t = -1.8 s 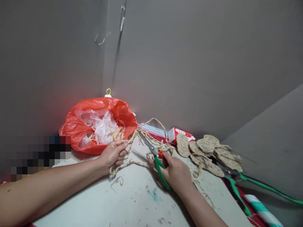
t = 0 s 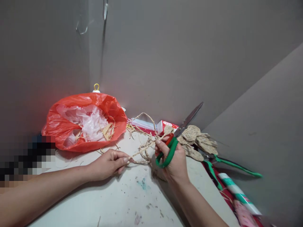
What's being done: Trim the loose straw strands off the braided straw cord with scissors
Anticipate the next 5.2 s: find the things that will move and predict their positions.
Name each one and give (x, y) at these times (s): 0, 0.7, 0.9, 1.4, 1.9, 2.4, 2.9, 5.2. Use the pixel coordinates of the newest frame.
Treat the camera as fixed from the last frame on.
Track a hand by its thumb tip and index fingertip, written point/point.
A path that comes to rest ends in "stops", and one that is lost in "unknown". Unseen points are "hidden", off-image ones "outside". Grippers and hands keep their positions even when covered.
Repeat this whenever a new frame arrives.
scissors with green and orange handles: (174, 136) (162, 140) (163, 141) (142, 150) (141, 150) (141, 149) (141, 151) hidden
braided straw cord: (144, 150) (138, 153) (138, 153) (126, 152) (122, 150) (123, 150) (124, 150) (132, 156)
left hand: (130, 159)/(133, 166) (131, 162)/(137, 168) (132, 163)/(135, 167) (122, 145)/(123, 145) (119, 143)/(120, 144) (120, 142)/(120, 144) (120, 141)/(119, 141) (126, 160)/(123, 164)
right hand: (155, 140)/(163, 140) (143, 148)/(149, 146) (143, 148)/(149, 146) (137, 157)/(143, 155) (141, 157)/(145, 152) (141, 155)/(145, 149) (140, 155)/(146, 153) unknown

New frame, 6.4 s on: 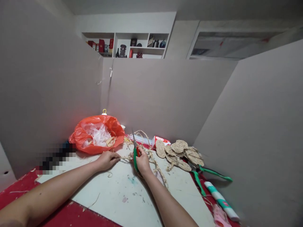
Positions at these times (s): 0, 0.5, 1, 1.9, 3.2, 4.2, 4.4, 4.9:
scissors with green and orange handles: (135, 150) (135, 149) (135, 149) (137, 156) (132, 155) (130, 156) stops

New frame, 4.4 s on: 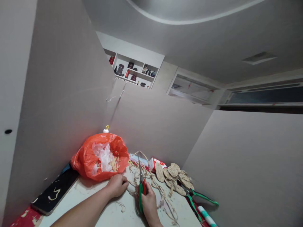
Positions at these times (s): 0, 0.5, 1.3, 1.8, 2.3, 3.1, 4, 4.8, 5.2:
scissors with green and orange handles: (142, 182) (140, 182) (140, 181) (141, 181) (146, 181) (157, 180) (160, 181) (162, 183) (165, 185)
braided straw cord: (134, 185) (133, 184) (133, 182) (133, 183) (135, 185) (141, 187) (142, 189) (145, 191) (145, 193)
left hand: (126, 183)/(125, 188) (126, 183)/(126, 187) (126, 183)/(126, 187) (127, 182)/(127, 187) (128, 186)/(127, 189) (131, 190)/(130, 195) (132, 193)/(133, 191) (135, 199)/(134, 205) (137, 202)/(137, 207)
right hand: (138, 188)/(139, 182) (139, 189)/(139, 184) (137, 187)/(138, 185) (138, 186)/(139, 185) (141, 184)/(144, 185) (148, 181)/(152, 183) (151, 182)/(155, 184) (152, 183)/(156, 186) (155, 184)/(159, 188)

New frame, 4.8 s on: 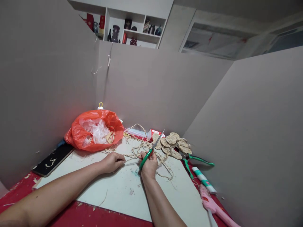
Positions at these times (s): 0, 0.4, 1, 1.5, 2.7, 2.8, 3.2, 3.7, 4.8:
scissors with green and orange handles: (151, 150) (154, 151) (151, 140) (137, 126) (131, 140) (129, 140) (124, 142) (123, 140) (140, 133)
braided straw cord: (134, 157) (134, 159) (133, 157) (126, 138) (122, 142) (123, 144) (123, 146) (123, 146) (123, 140)
left hand: (124, 164)/(123, 168) (124, 166)/(125, 169) (125, 159)/(125, 164) (119, 147)/(122, 149) (119, 144)/(118, 148) (121, 145)/(119, 149) (124, 145)/(121, 150) (125, 145)/(122, 150) (120, 145)/(118, 147)
right hand: (142, 151)/(146, 153) (144, 151)/(149, 154) (142, 142)/(146, 144) (131, 129)/(135, 131) (128, 142)/(130, 143) (127, 143)/(129, 144) (124, 146)/(126, 145) (125, 145)/(127, 143) (135, 137)/(136, 139)

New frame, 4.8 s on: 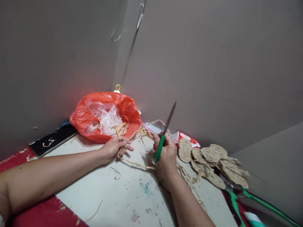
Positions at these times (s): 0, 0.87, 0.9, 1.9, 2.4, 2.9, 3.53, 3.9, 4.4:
scissors with green and orange handles: (164, 134) (144, 142) (143, 142) (145, 146) (146, 146) (144, 147) (152, 142) (165, 134) (161, 134)
braided straw cord: (135, 136) (130, 139) (129, 139) (130, 156) (131, 159) (132, 159) (133, 159) (137, 138) (139, 147)
left hand: (129, 142)/(127, 144) (127, 138)/(127, 139) (127, 138)/(127, 140) (126, 137)/(127, 138) (129, 141)/(130, 140) (129, 140)/(129, 140) (127, 139)/(128, 140) (131, 143)/(131, 142) (136, 149)/(136, 153)
right hand: (154, 137)/(155, 140) (142, 149)/(145, 145) (143, 149)/(145, 144) (144, 151)/(149, 145) (145, 151)/(149, 144) (144, 151)/(148, 148) (148, 146)/(154, 147) (150, 137)/(156, 142) (145, 141)/(152, 140)

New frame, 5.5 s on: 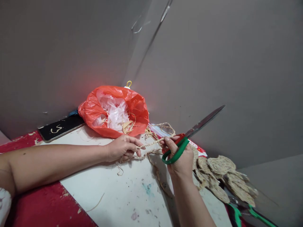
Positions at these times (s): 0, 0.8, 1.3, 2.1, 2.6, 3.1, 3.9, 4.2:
scissors with green and orange handles: (187, 136) (187, 136) (170, 137) (155, 144) (153, 144) (152, 145) (153, 144) (155, 144)
braided straw cord: (151, 144) (152, 147) (144, 135) (137, 131) (135, 130) (135, 129) stops
left hand: (139, 152)/(143, 148) (140, 152)/(146, 156) (139, 143)/(137, 141) (133, 135)/(133, 134) (133, 134)/(136, 129) unknown
right hand: (165, 137)/(172, 139) (166, 138)/(171, 138) (157, 141)/(162, 143) (156, 149)/(161, 143) (154, 149)/(158, 144) (152, 150)/(158, 149) (152, 150)/(156, 144) (156, 149)/(161, 144)

